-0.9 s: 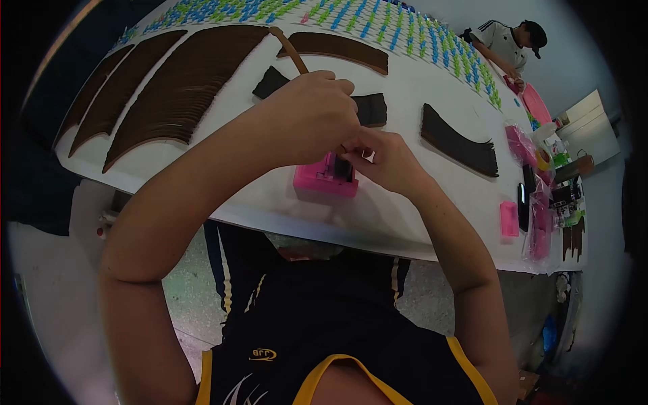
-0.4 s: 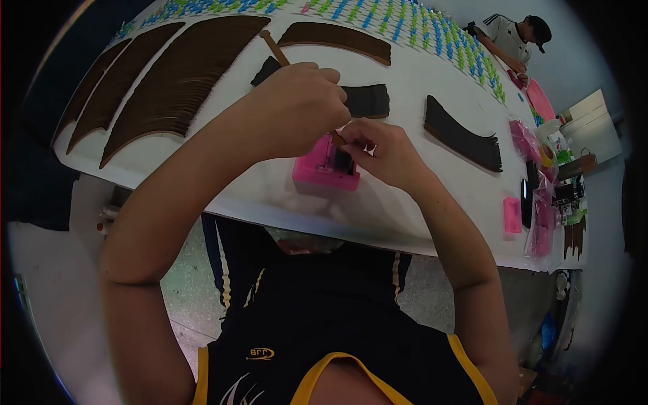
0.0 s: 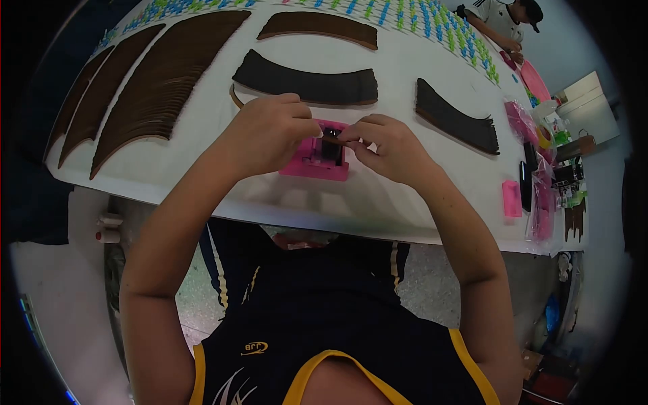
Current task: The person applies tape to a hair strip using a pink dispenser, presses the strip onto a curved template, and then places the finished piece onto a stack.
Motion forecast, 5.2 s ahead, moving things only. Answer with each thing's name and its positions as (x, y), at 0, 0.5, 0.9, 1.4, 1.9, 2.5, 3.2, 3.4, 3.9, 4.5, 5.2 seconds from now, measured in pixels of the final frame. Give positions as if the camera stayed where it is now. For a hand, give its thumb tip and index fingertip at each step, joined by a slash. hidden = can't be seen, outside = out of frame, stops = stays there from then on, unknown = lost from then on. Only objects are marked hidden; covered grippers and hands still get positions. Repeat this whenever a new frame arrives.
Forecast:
thin brown curved strip: (330, 140) (334, 142) (353, 144) (384, 150) (389, 149) (447, 95) (390, 101) (393, 68) (388, 24) (349, 20) (318, 34)
left hand: (297, 137)/(311, 133) (302, 139)/(318, 135) (304, 140)/(322, 137) (306, 137)/(325, 135) (308, 136)/(325, 135) (351, 137)/(360, 127) (285, 96)/(296, 83) (268, 90)/(282, 75) (301, 93)/(304, 81) (266, 42)/(272, 33) (311, 49)/(314, 51)
right hand: (357, 146)/(344, 140) (363, 149)/(350, 142) (401, 159)/(390, 153) (454, 173)/(449, 167) (456, 170)/(450, 164) (529, 88)/(523, 73) (496, 149)/(487, 137) (481, 136)/(482, 115) (449, 81)/(451, 73) (421, 52)/(421, 48) (371, 46)/(372, 45)

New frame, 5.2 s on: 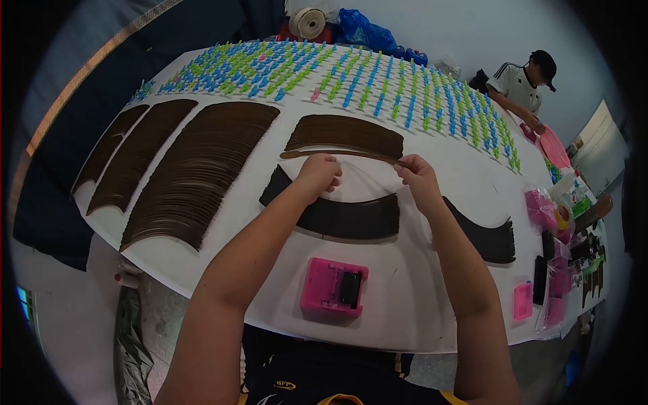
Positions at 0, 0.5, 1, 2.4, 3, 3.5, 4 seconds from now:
left hand: (337, 169)/(340, 171) (336, 182)/(331, 169) (342, 176)/(333, 161) (324, 174)/(309, 160) (321, 175)/(311, 161) (322, 226)/(316, 226) (345, 255)/(343, 249)
right hand: (396, 166)/(397, 163) (396, 188)/(401, 178) (380, 189)/(392, 173) (390, 198)/(398, 186) (389, 241)/(391, 237) (387, 240)/(389, 237) (386, 252)/(391, 251)

